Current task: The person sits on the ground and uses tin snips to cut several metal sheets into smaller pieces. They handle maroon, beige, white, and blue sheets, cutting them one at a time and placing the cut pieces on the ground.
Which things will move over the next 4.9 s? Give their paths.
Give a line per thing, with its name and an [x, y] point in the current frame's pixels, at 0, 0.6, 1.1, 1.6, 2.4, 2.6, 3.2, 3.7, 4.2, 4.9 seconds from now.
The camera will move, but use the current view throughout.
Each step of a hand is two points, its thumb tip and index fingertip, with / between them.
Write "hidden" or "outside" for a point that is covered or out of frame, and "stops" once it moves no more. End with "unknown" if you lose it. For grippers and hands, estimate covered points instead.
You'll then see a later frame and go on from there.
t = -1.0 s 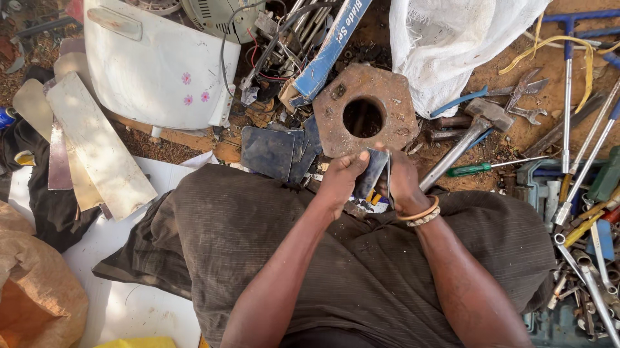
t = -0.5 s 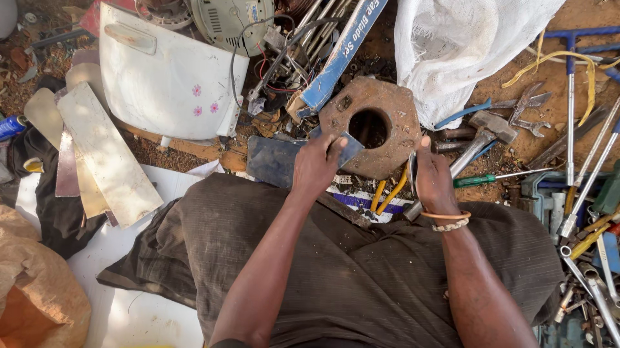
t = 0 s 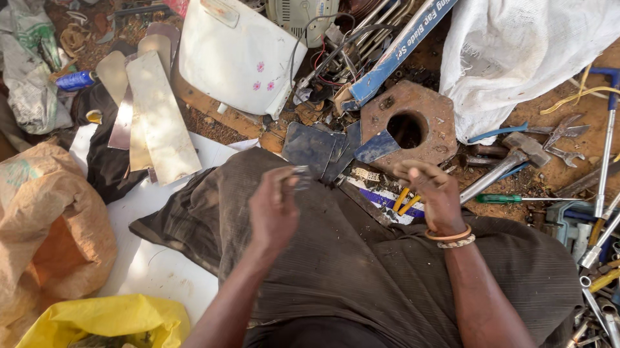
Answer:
small blue sheet piece: [376, 147] [371, 154] [403, 187] [362, 188] [377, 171] [368, 182] hidden hidden hidden hidden
narrow dark blue sheet offcut: [343, 154] [343, 154] [350, 163] [355, 170] [360, 151] [352, 161] hidden hidden hidden hidden
stack of large dark blue sheets: [310, 148] [310, 148] [310, 148] [310, 148] [310, 148] [310, 148] [310, 148] [310, 148] [335, 155] [338, 145]
left hand: [284, 191]/[282, 182] [166, 245]/[160, 238] [359, 152]/[355, 137] [343, 155]/[356, 140] [366, 152]/[365, 142] [360, 171]/[356, 157] outside [314, 119]/[312, 116] [325, 159]/[337, 127] [332, 153]/[330, 143]
right hand: [409, 173]/[404, 164] [378, 171]/[381, 142] [413, 194]/[417, 190] [371, 198]/[377, 193] [395, 182]/[389, 176] [392, 189]/[384, 180] [406, 200]/[401, 196] [408, 207]/[401, 201] [401, 222]/[393, 215] [411, 216]/[404, 210]

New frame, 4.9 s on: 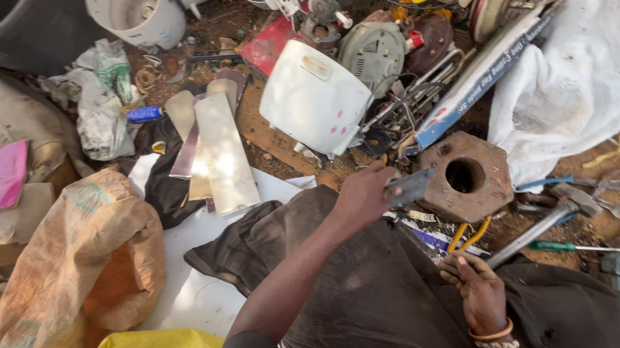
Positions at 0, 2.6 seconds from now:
right hand: [463, 259]/[454, 253] outside

